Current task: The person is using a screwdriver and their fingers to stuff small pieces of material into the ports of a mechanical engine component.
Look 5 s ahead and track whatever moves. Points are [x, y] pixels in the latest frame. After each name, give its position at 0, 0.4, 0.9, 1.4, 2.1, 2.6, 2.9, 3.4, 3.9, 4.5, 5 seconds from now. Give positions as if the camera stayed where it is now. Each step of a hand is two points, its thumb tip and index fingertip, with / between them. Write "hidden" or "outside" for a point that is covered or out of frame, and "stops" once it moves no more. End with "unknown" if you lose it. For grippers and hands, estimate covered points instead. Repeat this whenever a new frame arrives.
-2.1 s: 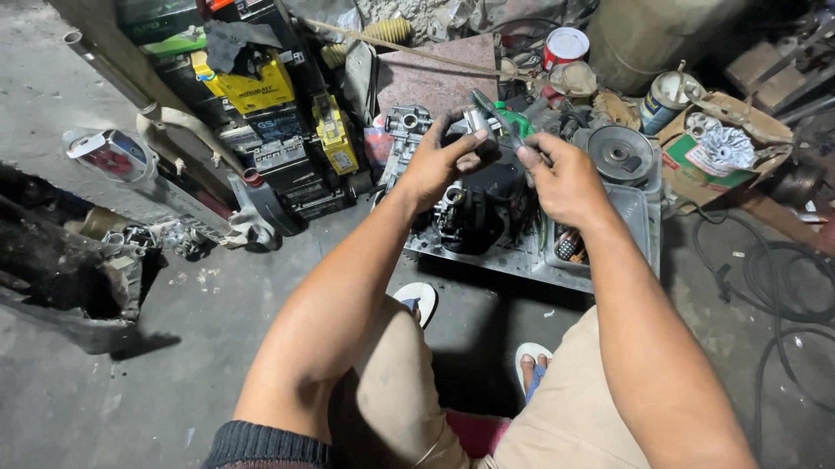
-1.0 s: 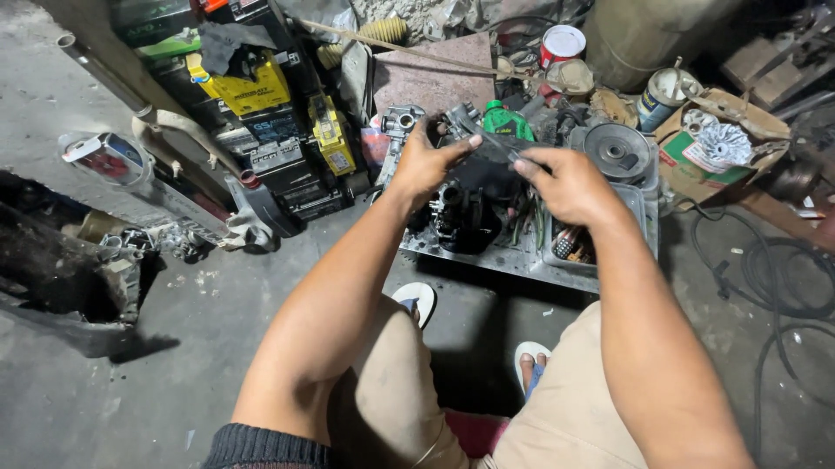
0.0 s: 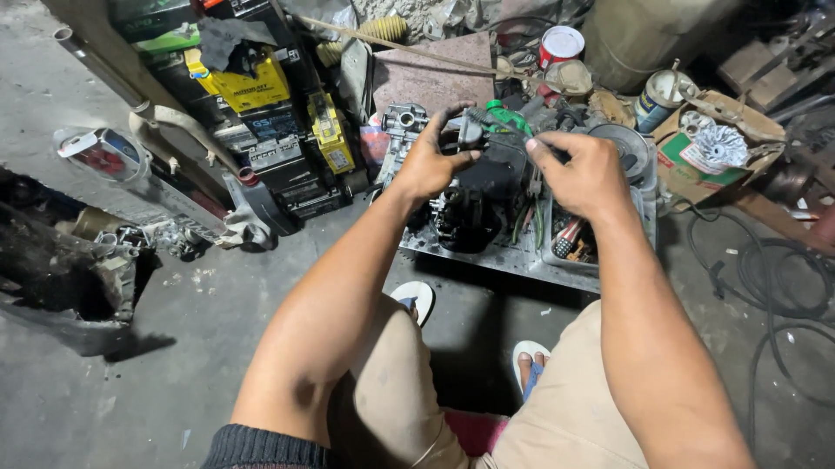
small metal carburetor part: [465, 132] [466, 136] [458, 130] [467, 128] [450, 124] [447, 130] [450, 124] [463, 134] [458, 132] [456, 143] [459, 141]
slim dark-handled hand tool: [519, 135] [512, 142] [515, 139] [515, 138] [527, 133] [516, 188] [517, 133] [509, 129] [513, 138] [509, 142] [516, 136]
left hand: [478, 154]/[467, 100] [483, 159]/[470, 108] [483, 143]/[466, 114] [491, 140]/[474, 119] [482, 136]/[462, 121] [468, 127]/[438, 123] [481, 143]/[444, 117] [487, 162]/[458, 121] [477, 162]/[452, 120] [471, 171]/[448, 133] [468, 172]/[443, 136]
right hand: [535, 146]/[535, 138] [531, 155]/[532, 147] [532, 152]/[532, 145] [524, 146]/[524, 139] [539, 161]/[544, 151] [521, 196]/[527, 181] [533, 160]/[530, 148] [528, 141]/[530, 137] [527, 146]/[534, 142] [524, 152]/[535, 145] [533, 149]/[543, 143]

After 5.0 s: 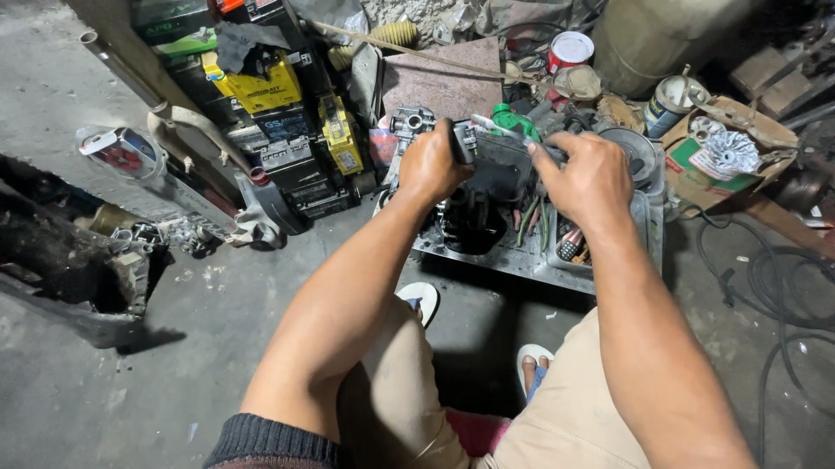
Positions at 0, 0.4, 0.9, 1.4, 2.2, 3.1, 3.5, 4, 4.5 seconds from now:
small metal carburetor part: [463, 142] [462, 142] [458, 141] [450, 138] [456, 124] [459, 123] [450, 120] [464, 130] [465, 134]
slim dark-handled hand tool: [519, 138] [517, 142] [506, 146] [512, 156] [518, 128] stops
left hand: [472, 173]/[448, 138] [470, 171]/[448, 132] [470, 166]/[443, 137] [468, 160]/[434, 141] [480, 151]/[447, 112] [477, 153]/[446, 113] [477, 149]/[442, 113] [479, 159]/[452, 113] [477, 165]/[454, 119]

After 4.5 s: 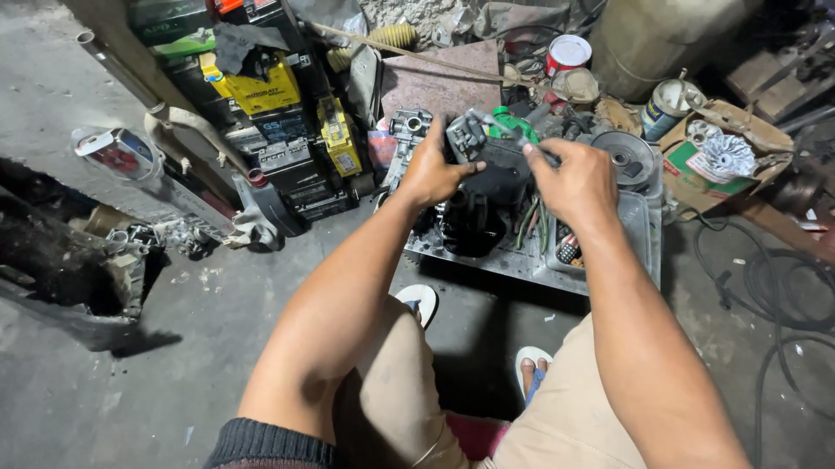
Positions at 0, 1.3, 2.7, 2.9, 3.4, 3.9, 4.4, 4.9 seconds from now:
small metal carburetor part: [466, 137] [470, 138] [457, 129] stops
left hand: [478, 168]/[455, 121] [474, 174]/[460, 128] [448, 100]/[463, 127] [451, 106]/[460, 131] [447, 103]/[456, 139] [445, 101]/[449, 139] [446, 102]/[448, 138] [454, 103]/[448, 134]

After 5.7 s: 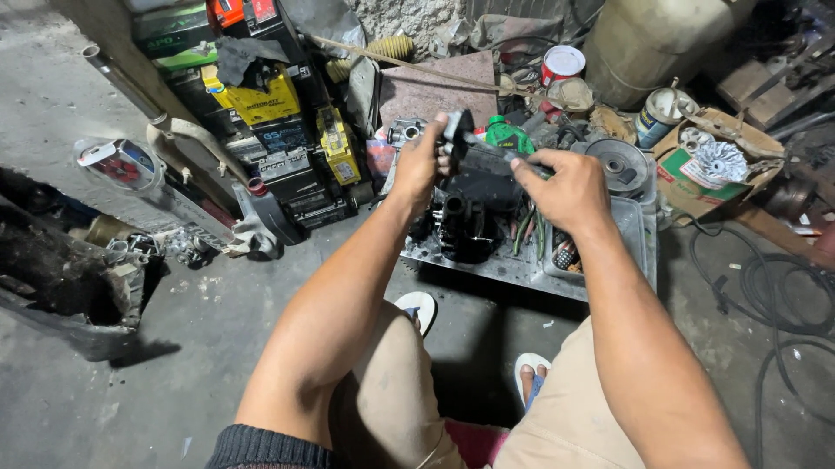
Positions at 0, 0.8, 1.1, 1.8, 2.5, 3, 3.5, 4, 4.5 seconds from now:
left hand: [443, 118]/[445, 144] [460, 119]/[451, 143] [459, 118]/[456, 147] [457, 117]/[454, 145] [443, 114]/[447, 140] [441, 113]/[444, 144] [438, 113]/[440, 143] [440, 115]/[442, 129] [468, 120]/[461, 120]
right hand: [519, 166]/[527, 169] [519, 172]/[528, 170] [516, 167]/[528, 162] [518, 171]/[521, 173] [518, 176]/[521, 177] [515, 176]/[522, 174] [513, 176]/[515, 179] [510, 166]/[508, 179] [512, 175]/[515, 178]

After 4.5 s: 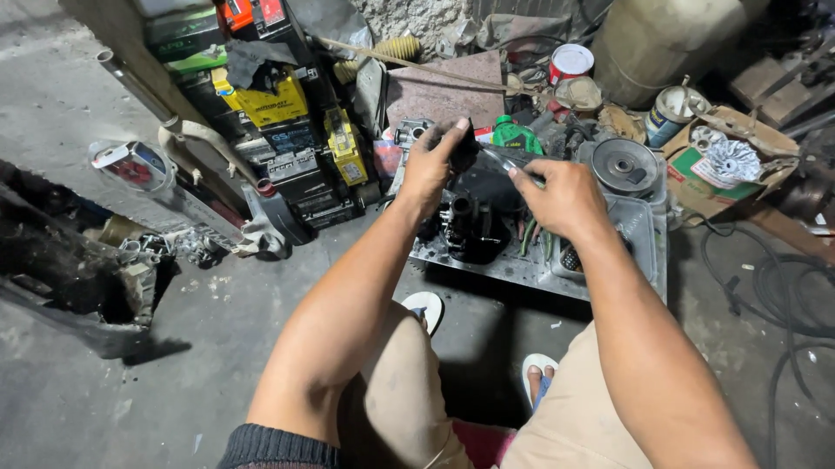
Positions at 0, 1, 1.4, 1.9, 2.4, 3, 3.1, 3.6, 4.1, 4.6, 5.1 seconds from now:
left hand: [474, 122]/[467, 121] [480, 138]/[450, 126] [478, 138]/[448, 125] [481, 139]/[450, 124] [480, 144]/[453, 129] stops

